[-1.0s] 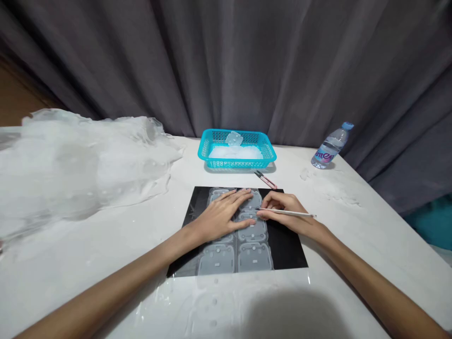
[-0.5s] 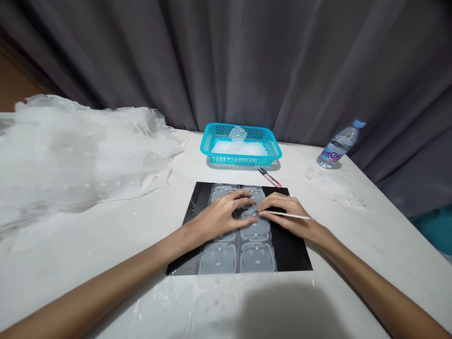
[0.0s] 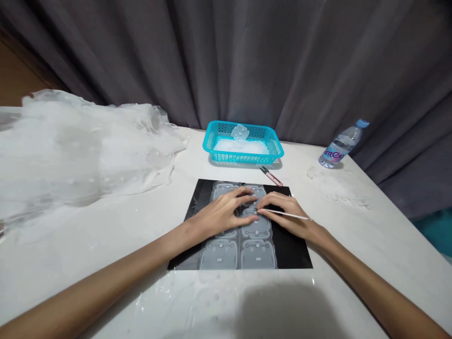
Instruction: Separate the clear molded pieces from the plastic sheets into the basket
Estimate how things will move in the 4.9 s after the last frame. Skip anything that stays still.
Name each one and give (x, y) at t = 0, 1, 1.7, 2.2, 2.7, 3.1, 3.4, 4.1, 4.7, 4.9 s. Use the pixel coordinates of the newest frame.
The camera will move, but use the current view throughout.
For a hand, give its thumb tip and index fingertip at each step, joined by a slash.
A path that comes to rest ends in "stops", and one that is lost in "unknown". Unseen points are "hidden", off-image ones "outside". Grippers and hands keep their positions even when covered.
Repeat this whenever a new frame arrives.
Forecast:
white pen-shaped craft knife: (286, 215) (280, 225) (304, 203) (281, 212) (279, 220) (279, 223) (290, 235) (288, 212) (299, 217) (297, 229)
clear molded plastic piece: (256, 193) (256, 193) (254, 188) (249, 188) (248, 190) (249, 190) (226, 173) (247, 188) (251, 190) (256, 196)
left hand: (256, 218)/(258, 202) (256, 217)/(259, 200) (261, 204)/(254, 167) (257, 185)/(253, 191) (260, 187)/(253, 191) (263, 197)/(255, 193) (230, 160)/(223, 168) (252, 173)/(247, 179) (258, 180)/(254, 180) (264, 189)/(257, 187)
right hand: (262, 211)/(260, 212) (260, 212)/(253, 205) (275, 193)/(267, 191) (264, 194)/(262, 186) (266, 195)/(260, 195) (266, 196)/(262, 198) (272, 204)/(270, 211) (276, 192)/(271, 192) (276, 194)/(268, 195) (272, 207)/(270, 200)

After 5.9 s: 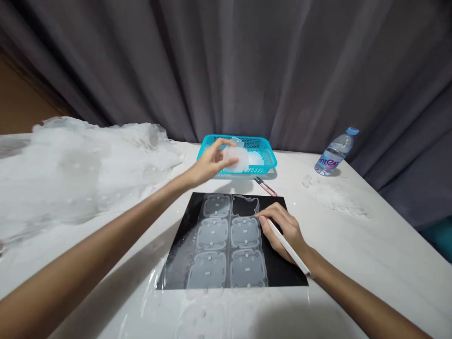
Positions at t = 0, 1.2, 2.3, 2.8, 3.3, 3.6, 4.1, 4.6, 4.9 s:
white pen-shaped craft knife: (287, 247) (242, 225) (240, 237) (274, 188) (263, 209) (244, 223) (249, 235) (255, 211) (247, 225)
clear molded plastic piece: (217, 205) (217, 205) (217, 205) (240, 183) (206, 206) (206, 214) (204, 216) (203, 218) (207, 221)
left hand: (240, 164)/(236, 154) (217, 235)/(224, 205) (218, 236)/(225, 205) (217, 230)/(212, 183) (213, 207)/(211, 205) (214, 212)/(211, 211) (204, 199)/(199, 205) (207, 204)/(206, 210) (210, 205)/(209, 211)
right hand: (264, 219)/(257, 219) (218, 225)/(218, 226) (217, 227)/(217, 225) (247, 176)/(245, 180) (234, 187)/(229, 191) (221, 212)/(212, 204) (223, 219)/(223, 224) (232, 196)/(231, 198) (216, 217)/(218, 219)

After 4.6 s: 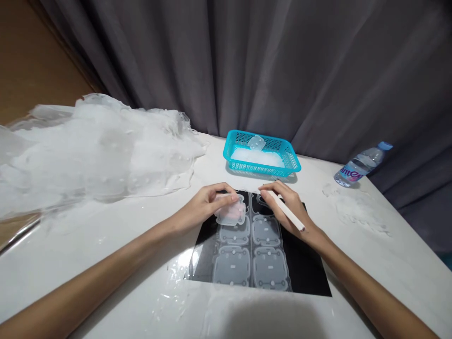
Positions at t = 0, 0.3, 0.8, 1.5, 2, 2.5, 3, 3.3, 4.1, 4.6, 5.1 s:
white pen-shaped craft knife: (286, 210) (279, 223) (290, 212) (315, 183) (313, 196) (309, 246) (300, 244) (299, 246) (292, 254) (328, 219) (303, 243)
clear molded plastic sheet: (251, 247) (251, 247) (251, 247) (251, 247) (249, 249) (245, 238) stops
clear molded plastic piece: (231, 210) (233, 213) (238, 217) (271, 179) hidden hidden hidden hidden hidden hidden hidden
clear molded plastic piece: (266, 231) (266, 231) (266, 231) (266, 231) (266, 231) (266, 231) (266, 231) (266, 231) (266, 231) (287, 199) (261, 211)
left hand: (243, 197)/(237, 202) (245, 198)/(239, 204) (243, 196)/(242, 205) (243, 205)/(246, 201) (251, 261)/(261, 225) (242, 234)/(254, 210) (263, 248)/(271, 218) (264, 249)/(272, 218) (264, 247)/(271, 213) (264, 239)/(259, 186) (265, 215)/(256, 213)
right hand: (263, 192)/(260, 194) (248, 211)/(248, 213) (251, 207)/(253, 214) (278, 170)/(279, 176) (286, 181)/(282, 183) (278, 239)/(275, 240) (273, 238)/(269, 238) (272, 238)/(268, 238) (267, 236)/(261, 229) (296, 199)/(290, 199) (277, 220)/(274, 207)

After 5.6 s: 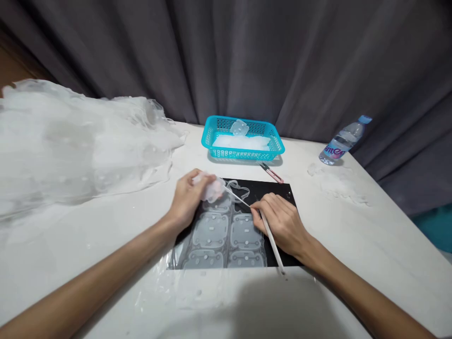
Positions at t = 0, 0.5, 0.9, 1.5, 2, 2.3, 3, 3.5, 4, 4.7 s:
white pen-shaped craft knife: (272, 240) (279, 224) (274, 220) (282, 226) (282, 204) (286, 204) (281, 258) (280, 245) (265, 149) (256, 215)
clear molded plastic sheet: (230, 226) (229, 232) (229, 232) (229, 232) (246, 230) (240, 241) (238, 238) (238, 230) (237, 232) (238, 241)
clear molded plastic piece: (211, 188) (227, 201) (234, 206) (238, 207) (228, 233) (228, 224) (241, 220) (247, 213) (244, 136) hidden
left hand: (225, 180)/(219, 186) (234, 187)/(225, 192) (245, 209)/(233, 196) (249, 208)/(232, 194) (242, 238)/(237, 225) (241, 225)/(238, 219) (242, 220)/(239, 221) (239, 224)/(245, 205) (233, 224)/(227, 199) (222, 224)/(230, 201)
right hand: (257, 207)/(255, 214) (260, 202)/(256, 199) (250, 216)/(246, 196) (252, 213)/(252, 214) (272, 191)/(269, 190) (278, 194)/(276, 179) (256, 224)/(252, 222) (262, 214)/(259, 214) (250, 135)/(248, 141) (234, 215)/(231, 215)

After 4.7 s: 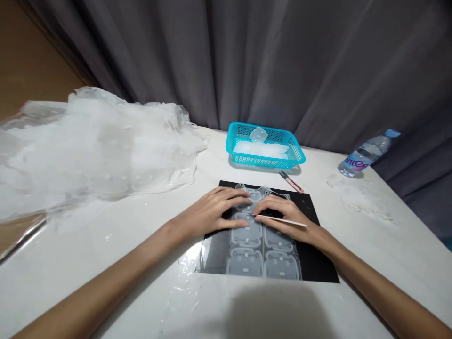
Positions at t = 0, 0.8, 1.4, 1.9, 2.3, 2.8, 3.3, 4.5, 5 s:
white pen-shaped craft knife: (282, 220) (283, 229) (285, 246) (319, 188) (323, 204) (290, 224) (291, 225) (300, 229) (294, 217)
clear molded plastic piece: (250, 201) (250, 201) (250, 201) (269, 182) (244, 209) (246, 216) (235, 205) (246, 213) (244, 248)
left hand: (246, 226)/(253, 204) (247, 226)/(253, 204) (247, 225)/(254, 197) (250, 222)/(249, 173) (257, 206)/(247, 204) (258, 205)/(255, 208) (247, 189)/(238, 194) (263, 221)/(257, 210) (259, 265)/(255, 246)
right hand: (259, 219)/(256, 218) (261, 219)/(257, 220) (253, 220)/(246, 214) (284, 177)/(277, 178) (283, 182)/(272, 181) (263, 208)/(258, 207) (268, 202)/(267, 208) (268, 215)/(268, 220) (276, 195)/(276, 201)

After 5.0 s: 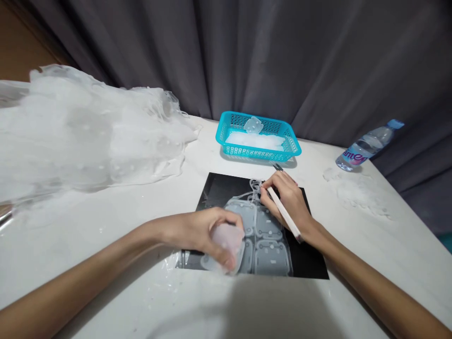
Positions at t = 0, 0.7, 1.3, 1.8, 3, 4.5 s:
white pen-shaped craft knife: (284, 214) (293, 245) (299, 254) (369, 171) (310, 240) (326, 222)
clear molded plastic sheet: (255, 237) (255, 243) (255, 243) (254, 235) (250, 231) (250, 227)
clear molded plastic piece: (226, 247) (238, 219) (241, 219) (343, 190) hidden hidden
clear molded plastic piece: (268, 223) (268, 223) (268, 223) (268, 223) (268, 223) (271, 203)
left hand: (240, 265)/(239, 244) (247, 225)/(247, 225) (249, 225)/(252, 219) (249, 237)/(255, 209) (267, 239)/(269, 214) (267, 222)/(263, 183)
right hand: (266, 189)/(266, 196) (251, 227)/(254, 221) (261, 218)/(259, 221) (352, 161)/(363, 169) (281, 234)/(272, 233) (289, 206)/(277, 198)

